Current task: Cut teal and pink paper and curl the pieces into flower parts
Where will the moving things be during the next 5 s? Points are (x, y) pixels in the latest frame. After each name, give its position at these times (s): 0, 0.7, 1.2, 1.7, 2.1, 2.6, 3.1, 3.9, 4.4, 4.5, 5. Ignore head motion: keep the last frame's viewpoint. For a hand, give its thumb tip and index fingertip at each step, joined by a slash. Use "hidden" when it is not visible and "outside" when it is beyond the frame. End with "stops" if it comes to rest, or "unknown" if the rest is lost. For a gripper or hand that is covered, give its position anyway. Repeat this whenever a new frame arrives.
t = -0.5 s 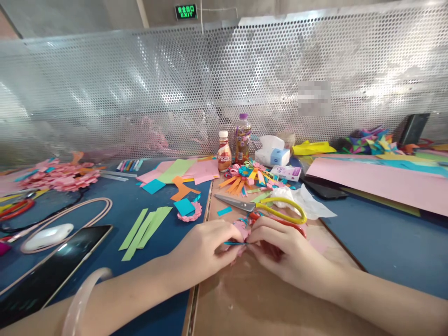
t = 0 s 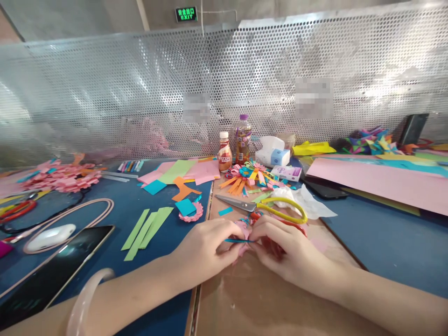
left hand: (241, 247)/(246, 241) (240, 245)/(245, 245) (241, 242)/(246, 239) (245, 243)/(246, 238) (246, 242)/(246, 237) (244, 243)/(246, 239) (245, 244)/(247, 241) (246, 246)/(249, 244) (245, 239)/(247, 238) stops
right hand: (257, 246)/(252, 246) (263, 251)/(254, 250) (261, 246)/(252, 246) (262, 245)/(252, 245) (261, 245)/(252, 245) (261, 246)/(255, 248) (265, 250)/(258, 250) (262, 250)/(261, 255) (258, 244)/(253, 245) stops

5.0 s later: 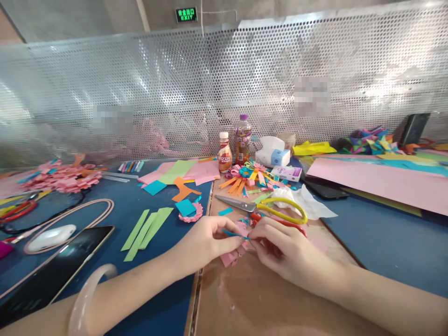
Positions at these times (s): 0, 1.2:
right hand: (258, 243)/(250, 244) (262, 250)/(256, 254)

